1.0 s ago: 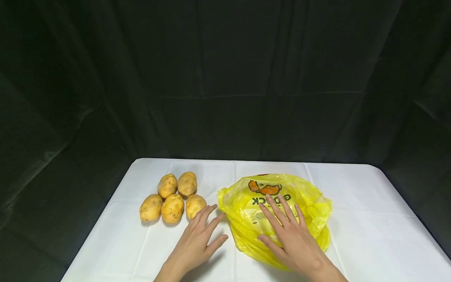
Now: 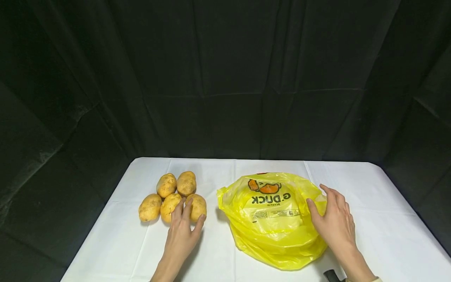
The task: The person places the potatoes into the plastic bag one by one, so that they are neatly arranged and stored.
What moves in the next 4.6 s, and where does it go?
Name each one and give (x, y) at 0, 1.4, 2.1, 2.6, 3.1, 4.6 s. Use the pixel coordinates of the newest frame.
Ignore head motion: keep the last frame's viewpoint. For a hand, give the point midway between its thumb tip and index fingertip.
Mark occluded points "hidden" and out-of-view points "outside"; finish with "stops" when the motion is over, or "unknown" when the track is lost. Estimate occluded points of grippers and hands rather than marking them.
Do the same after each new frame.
yellow potato: (196, 208) (199, 207) (202, 206) (204, 202) (210, 201) (236, 203)
left hand: (208, 203) (208, 199) (211, 197) (212, 193) (218, 191) (242, 193)
right hand: (319, 190) (324, 197) stops

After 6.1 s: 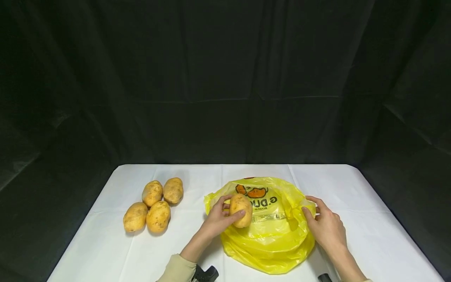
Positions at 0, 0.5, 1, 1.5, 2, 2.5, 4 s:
yellow potato: (241, 211) (247, 210) (249, 209) (255, 206) (259, 207) (262, 205) (268, 199)
left hand: (246, 200) (252, 200) (255, 198) (260, 196) (264, 197) (267, 194) (269, 189)

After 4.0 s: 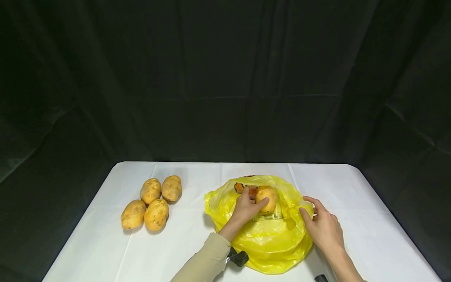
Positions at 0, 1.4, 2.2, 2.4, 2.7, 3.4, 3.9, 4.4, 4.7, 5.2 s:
left hand: (268, 190) (250, 202) (230, 209) (225, 212) (216, 214) (194, 218) (183, 219) (171, 216) (167, 211) (168, 207)

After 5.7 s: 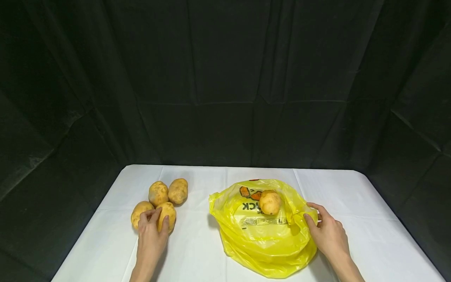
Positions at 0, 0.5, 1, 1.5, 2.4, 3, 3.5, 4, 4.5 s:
yellow potato: (166, 217) (172, 216) (175, 217) (176, 218) (185, 217) (194, 213) (202, 209) (206, 207) (213, 204)
left hand: (176, 209) (182, 210) (186, 207) (189, 207) (193, 205) (200, 202) (208, 197) (212, 196) (219, 194)

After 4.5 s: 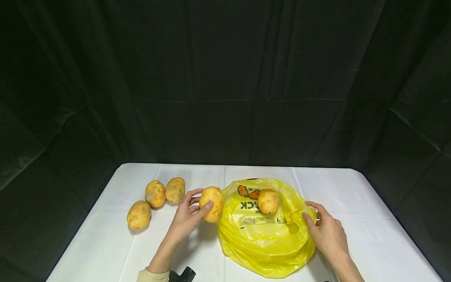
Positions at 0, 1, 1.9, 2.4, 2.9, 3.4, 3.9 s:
yellow potato: (211, 204) (220, 203) (229, 204) (234, 206) (237, 207) (239, 207) (241, 208)
left hand: (218, 194) (225, 192) (235, 192) (240, 195) (243, 195) (245, 195) (247, 197)

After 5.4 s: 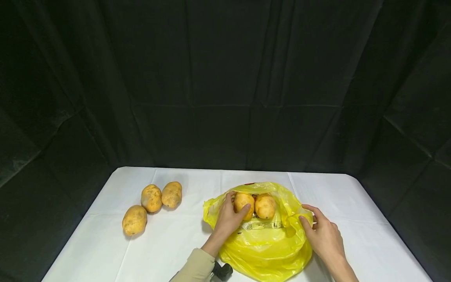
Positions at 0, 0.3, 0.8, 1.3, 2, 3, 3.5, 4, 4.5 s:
brownish yellow potato: (172, 195) (172, 195) (172, 195) (172, 195) (172, 195) (172, 195) (177, 193) (177, 195) (182, 195)
left hand: (250, 194) (250, 194) (250, 193) (246, 195) (234, 191) (189, 184) (187, 186) (186, 187) (190, 187)

